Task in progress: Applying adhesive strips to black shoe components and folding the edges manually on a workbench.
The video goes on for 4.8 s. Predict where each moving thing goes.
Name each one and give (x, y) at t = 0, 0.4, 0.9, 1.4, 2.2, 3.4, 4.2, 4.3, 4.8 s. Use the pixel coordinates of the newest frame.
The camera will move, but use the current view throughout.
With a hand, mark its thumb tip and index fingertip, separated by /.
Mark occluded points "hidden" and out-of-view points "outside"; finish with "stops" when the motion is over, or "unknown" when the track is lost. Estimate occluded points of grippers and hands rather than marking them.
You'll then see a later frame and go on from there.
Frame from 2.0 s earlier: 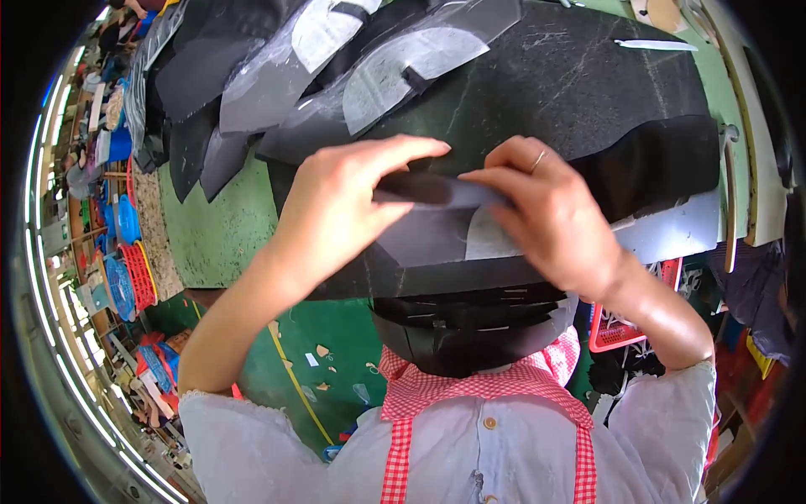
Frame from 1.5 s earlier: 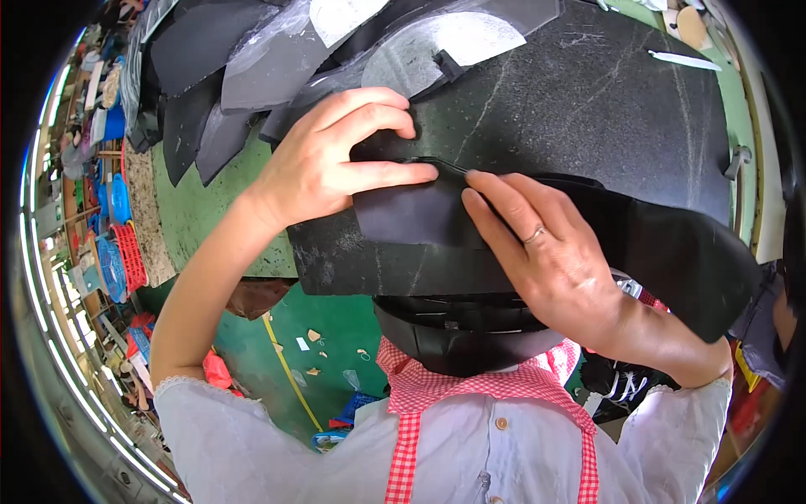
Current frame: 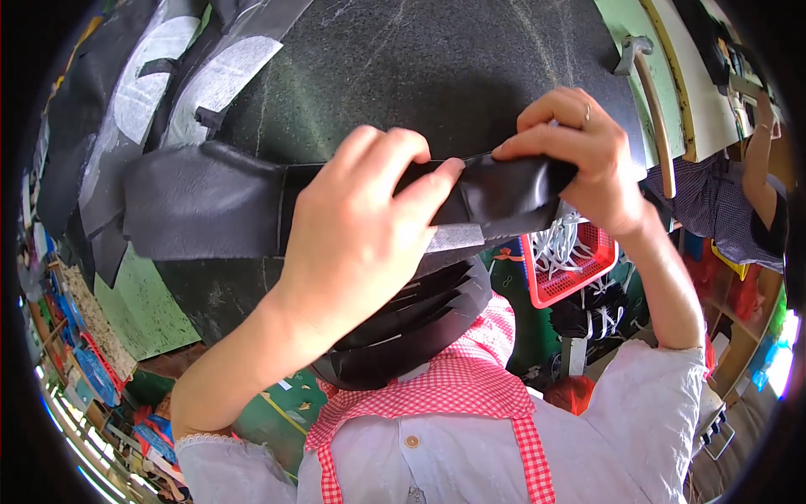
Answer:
black leather shoe upper: (359, 202) (360, 205) (357, 202) (391, 351) (377, 365) stops
black leather shoe upper: (208, 82) (208, 82) (208, 82) (208, 82) (339, 200) (367, 188) (353, 189) (348, 190) (368, 229)
white adhesive strip: outside outside outside outside (408, 214) (366, 193) (358, 202) (347, 207) hidden
left hand: (416, 214)/(448, 167) (409, 244)/(435, 192) (311, 255)/(336, 192) (337, 384)/(339, 371) (404, 319)/(412, 264) (322, 282)/(311, 218) (369, 307)/(382, 269) (316, 222)/(328, 105) (337, 254)/(343, 206)
right hand: (540, 171)/(513, 148) (487, 258)/(460, 213) (437, 240)/(385, 198) (484, 81)/(450, 69) (454, 223)/(460, 182) (441, 171)/(451, 151) (428, 156)/(381, 79) (417, 162)/(350, 92) (432, 276)/(388, 230)

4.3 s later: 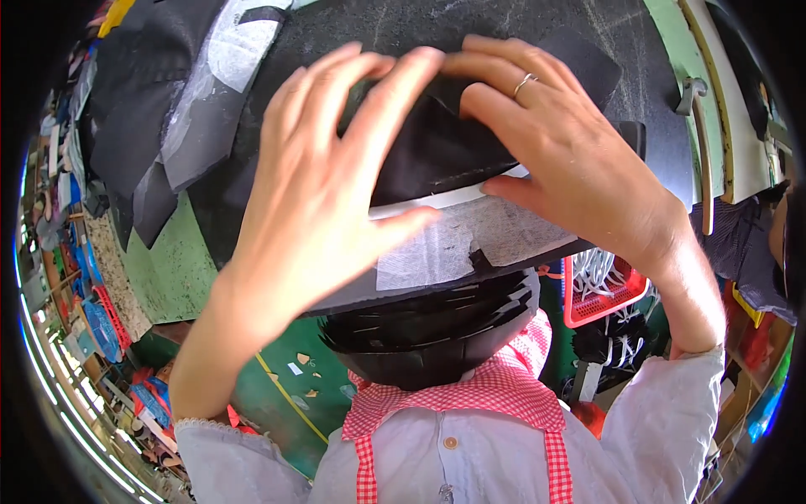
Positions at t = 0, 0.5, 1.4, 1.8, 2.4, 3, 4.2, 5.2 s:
black leather shoe upper: (435, 183) (451, 224) (445, 232) (455, 234) (430, 217) (427, 222) (409, 186) (420, 189)
left hand: (400, 209)/(444, 95) (417, 244)/(433, 197) (276, 222)/(305, 202) (342, 314)/(332, 238) (516, 200)/(520, 167) (491, 252)/(530, 204) (398, 249)/(437, 199) (357, 249)/(383, 221)
right hand: (505, 167)/(462, 88) (506, 278)/(475, 228) (416, 267)/(365, 218) (501, 271)/(450, 241) (620, 154)/(593, 138) (633, 207)/(609, 177) (510, 198)/(466, 156) (494, 213)/(454, 186)

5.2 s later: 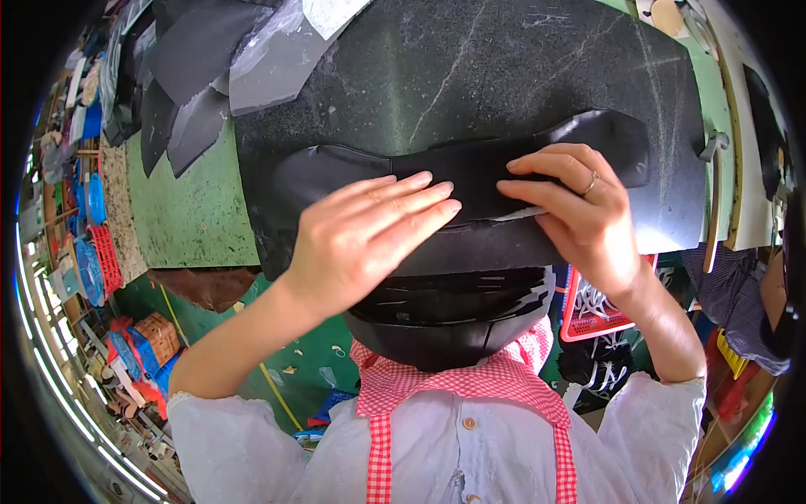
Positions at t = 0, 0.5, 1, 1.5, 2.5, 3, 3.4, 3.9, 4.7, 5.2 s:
black leather shoe upper: (466, 183) (456, 333) (449, 342) stops
black leather shoe upper: (290, 31) (290, 31) outside (485, 172) (460, 193) (460, 185) (473, 194) (483, 188) (493, 177) (453, 246)
white adhesive strip: hidden hidden hidden outside (538, 217) (471, 201) (498, 205) (488, 200) (502, 194) hidden
left hand: (411, 223)/(446, 200) (435, 318)/(467, 280) outside (483, 268)/(553, 259) (374, 274)/(421, 244) (393, 269)/(417, 235) (412, 268)/(422, 212) (494, 271)/(530, 222) (461, 165)/(500, 99) (439, 256)/(463, 206)
right hand: (539, 214)/(516, 182) outside outside outside (530, 228)/(527, 216) (452, 198)/(454, 171) (579, 204)/(584, 183) (593, 189)/(604, 177) (536, 197)/(533, 144) (517, 288)/(515, 226)

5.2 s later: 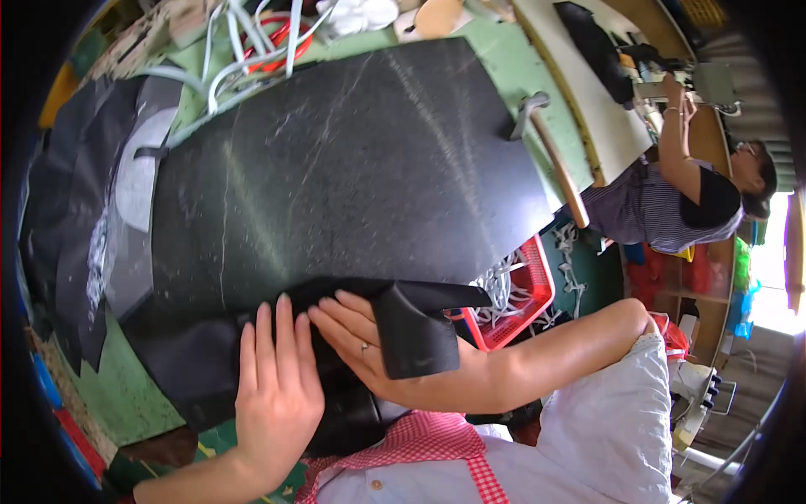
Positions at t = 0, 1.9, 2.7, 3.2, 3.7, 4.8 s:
black leather shoe upper: (309, 346) (316, 311) (310, 310) (307, 315) (302, 323) (354, 419)
left hand: (293, 364)/(290, 319) (366, 299)/(359, 265) (355, 281)/(346, 267) (356, 291)/(354, 271) (354, 330)/(368, 281) (305, 442)/(294, 415)
right hand: (368, 362)/(336, 317) (448, 255)/(428, 217) (432, 264)/(440, 255) (424, 218)/(431, 200) (476, 253)/(439, 245) (424, 282)/(413, 274)

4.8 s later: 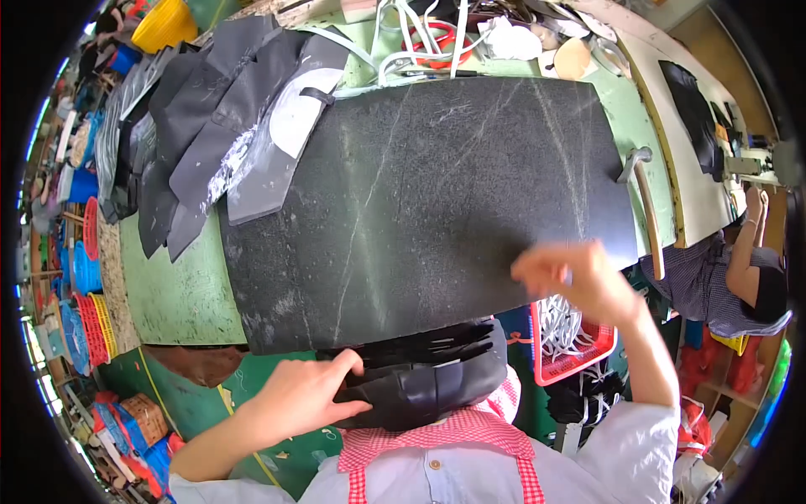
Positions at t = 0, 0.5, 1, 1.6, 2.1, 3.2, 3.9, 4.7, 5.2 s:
black leather shoe upper: (271, 120) (282, 102) (361, 78) (383, 139) (403, 242) (410, 254) (440, 240) (432, 253) (427, 279)
white adhesive strip: hidden hidden (622, 146) (504, 211) (565, 102) (442, 263) (448, 255) hidden hidden
left hand: (359, 398)/(360, 369) (314, 117)/(315, 66) (281, 148)/(298, 107) (314, 194)/(339, 140) (430, 328)/(456, 282) (385, 330)/(380, 284) (454, 309)/(475, 266) (403, 258)/(421, 235) (335, 291)/(373, 242)
right hand: (528, 278)/(519, 269) (461, 41)/(460, 37) (610, 103)/(596, 107) (507, 209)/(512, 187) (544, 66)/(533, 75) (490, 250)/(498, 232) (535, 220)/(538, 206) (496, 255)/(470, 234) (483, 313)/(453, 261)

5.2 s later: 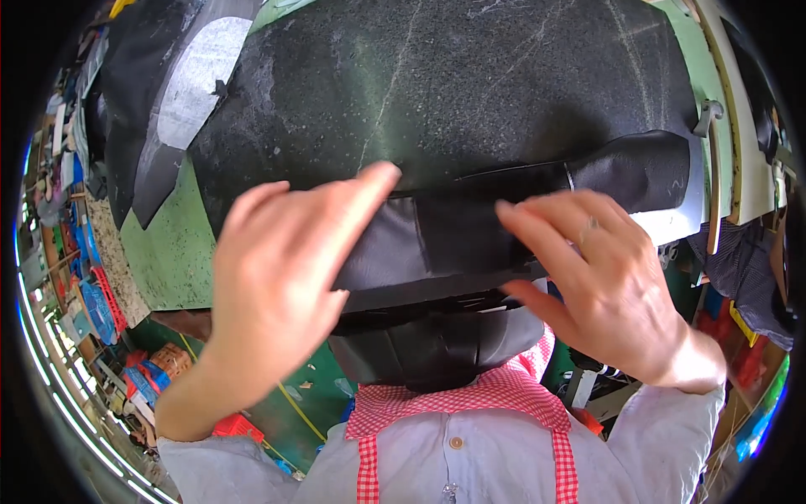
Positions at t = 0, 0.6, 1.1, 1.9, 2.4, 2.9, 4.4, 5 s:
black leather shoe upper: (466, 233) (464, 226) (470, 229) (475, 201) (468, 209) (482, 212) (421, 371) (421, 371)
black leather shoe upper: (189, 76) (189, 76) (189, 76) (189, 76) (189, 76) (189, 76) (240, 88) (426, 206)
white adhesive strip: hidden hidden hidden hidden hidden hidden (494, 15) (562, 153)
left hand: (339, 250)/(388, 181) (306, 190)/(344, 180) (392, 327)/(388, 230) (549, 199)/(548, 177) (514, 243)/(560, 198) (462, 263)/(503, 213) (247, 118)/(244, 71) (386, 308)/(410, 279)
right hand: (534, 278)/(503, 210) (448, 259)/(408, 201) (543, 272)/(493, 233) (623, 192)/(619, 171) (634, 239)/(614, 204) (552, 287)/(556, 229) (495, 37)/outside (586, 171)/(573, 158)

